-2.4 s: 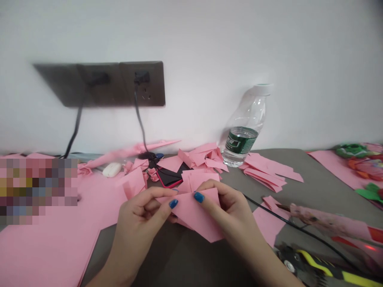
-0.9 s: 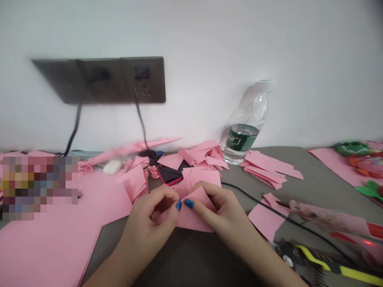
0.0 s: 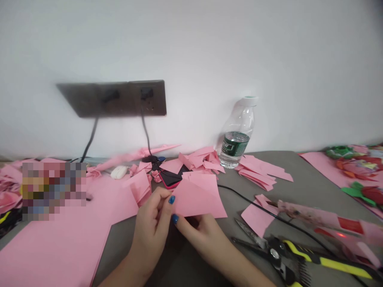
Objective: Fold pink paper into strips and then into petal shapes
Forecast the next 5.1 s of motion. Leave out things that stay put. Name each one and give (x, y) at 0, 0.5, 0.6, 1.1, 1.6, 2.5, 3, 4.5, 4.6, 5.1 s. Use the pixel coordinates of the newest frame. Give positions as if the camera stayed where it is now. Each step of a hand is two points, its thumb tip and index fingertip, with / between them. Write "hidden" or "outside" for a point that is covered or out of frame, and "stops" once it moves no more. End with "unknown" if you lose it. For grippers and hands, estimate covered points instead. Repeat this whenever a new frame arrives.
pink paper folded into a triangle: (191, 199) (176, 188) (183, 193) (179, 191) (172, 188) (186, 203) (191, 199) (186, 199) (185, 203) (181, 215)
left hand: (172, 198)/(177, 208) (154, 183)/(158, 194) (162, 190)/(165, 201) (161, 189)/(164, 200) (149, 186)/(155, 191) (170, 191)/(171, 186) (176, 195)/(175, 200) (177, 203)/(180, 214) (177, 203)/(179, 216) (178, 204)/(175, 216)
right hand: (169, 215)/(164, 209) (186, 198)/(197, 212) (175, 209)/(185, 216) (184, 195)/(188, 227) (195, 183)/(193, 197) (183, 197)/(184, 176) (192, 190)/(193, 193) (185, 192)/(187, 203) (185, 193)/(186, 204) (180, 201)/(181, 211)

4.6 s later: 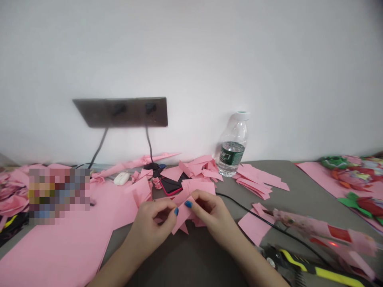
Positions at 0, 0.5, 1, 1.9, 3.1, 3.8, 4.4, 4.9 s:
pink paper folded into a triangle: (184, 209) (180, 221) (182, 221) (183, 214) (183, 213) (216, 183) (186, 208) (182, 208)
left hand: (177, 209)/(179, 222) (178, 211)/(175, 222) (179, 215)/(173, 224) (175, 212)/(173, 218) (174, 211)/(176, 219) (163, 204)/(157, 213) (173, 204)/(171, 218) (178, 211)/(183, 199)
right hand: (184, 200)/(185, 210) (179, 207)/(180, 217) (182, 205)/(183, 212) (185, 201)/(185, 207) (190, 204)/(187, 211) (227, 177)/(228, 183) (187, 198)/(188, 200) (189, 195)/(187, 201)

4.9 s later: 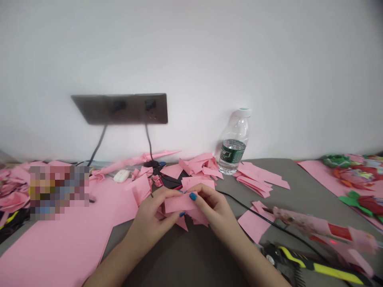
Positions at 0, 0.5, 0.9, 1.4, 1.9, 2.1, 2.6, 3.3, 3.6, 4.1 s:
pink paper folded into a triangle: (182, 205) (180, 197) (181, 201) (191, 213) (195, 211) (198, 216) (203, 224) (190, 215) (187, 215) (185, 214)
left hand: (178, 209)/(183, 197) (166, 189)/(164, 207) (166, 190)/(166, 209) (177, 202)/(181, 202) (179, 202)/(178, 201) (180, 206)/(178, 207) (177, 210)/(174, 210) (172, 204)/(180, 208) (179, 206)/(178, 219) (172, 213)/(170, 222)
right hand: (189, 193)/(187, 198) (182, 202)/(181, 196) (182, 202)/(184, 198) (187, 201)/(186, 202) (187, 200)/(185, 204) (188, 203)/(188, 206) (199, 204)/(192, 213) (185, 205)/(189, 210) (183, 209)/(185, 215) (181, 212)/(181, 216)

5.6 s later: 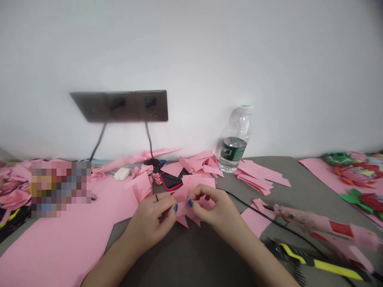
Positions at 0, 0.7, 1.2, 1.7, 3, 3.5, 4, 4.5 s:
pink paper folded into a triangle: (184, 205) (187, 208) (174, 209) (182, 216) (172, 241) stops
pink rectangular paper sheet: (200, 187) (200, 187) (200, 187) (212, 214) (208, 233) (177, 198) (171, 197) (195, 224)
left hand: (171, 204)/(167, 220) (174, 200)/(174, 211) (163, 189)/(168, 193) (167, 195)/(173, 189) (185, 215)/(188, 223) (172, 194)/(173, 203) (183, 207)/(183, 205) (147, 188)/(171, 193)
right hand: (197, 202)/(193, 204) (186, 196)/(186, 201) (202, 198)/(195, 179) (210, 191)/(202, 182) (203, 190)/(197, 190) (187, 197)/(187, 192) (191, 192)/(192, 193) (197, 186)/(189, 183)

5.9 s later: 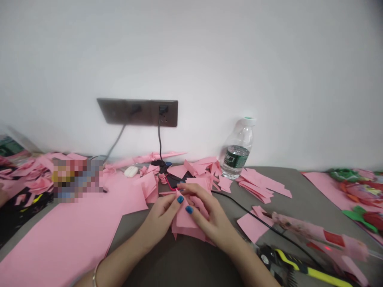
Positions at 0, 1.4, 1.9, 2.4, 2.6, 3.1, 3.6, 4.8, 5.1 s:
pink rectangular paper sheet: (188, 212) (193, 212) (194, 212) (194, 213) (195, 215) (195, 213) (194, 215) (193, 220) (193, 221)
left hand: (186, 197)/(190, 206) (195, 210)/(189, 222) (196, 209)/(192, 221) (194, 206)/(194, 221) (192, 207)/(189, 221) (191, 210)/(190, 222) (191, 210)/(185, 226) (189, 213)/(181, 231) (189, 213)/(183, 232)
right hand: (187, 205)/(179, 188) (189, 195)/(180, 197) (188, 194)/(182, 199) (188, 194)/(180, 197) (188, 193)/(180, 196) (191, 191)/(180, 195) (194, 190)/(185, 192) (192, 193)/(190, 199) (192, 194)/(189, 199)

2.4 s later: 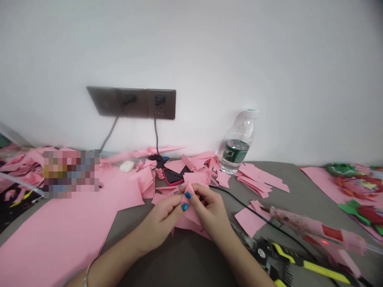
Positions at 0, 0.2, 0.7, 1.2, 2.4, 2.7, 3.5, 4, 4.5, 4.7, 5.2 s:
pink rectangular paper sheet: (191, 209) (192, 211) (191, 208) (191, 211) (190, 216) (190, 217) (188, 219) (188, 220) stops
left hand: (191, 202)/(190, 217) (189, 203)/(185, 217) (188, 206)/(187, 218) (188, 206)/(181, 222) (186, 209)/(177, 227) (186, 209)/(179, 228) (184, 208)/(176, 228) (185, 208)/(176, 227) (184, 205)/(175, 225) (184, 205)/(176, 225) (181, 203)/(178, 223)
right hand: (185, 189)/(177, 193) (184, 189)/(176, 191) (188, 187)/(176, 191) (191, 186)/(182, 188) (189, 189)/(187, 194) (189, 190)/(186, 194) (187, 192)/(186, 197) (189, 188)/(189, 198) (187, 190)/(188, 197) (187, 190)/(187, 197) (184, 193)/(186, 201)

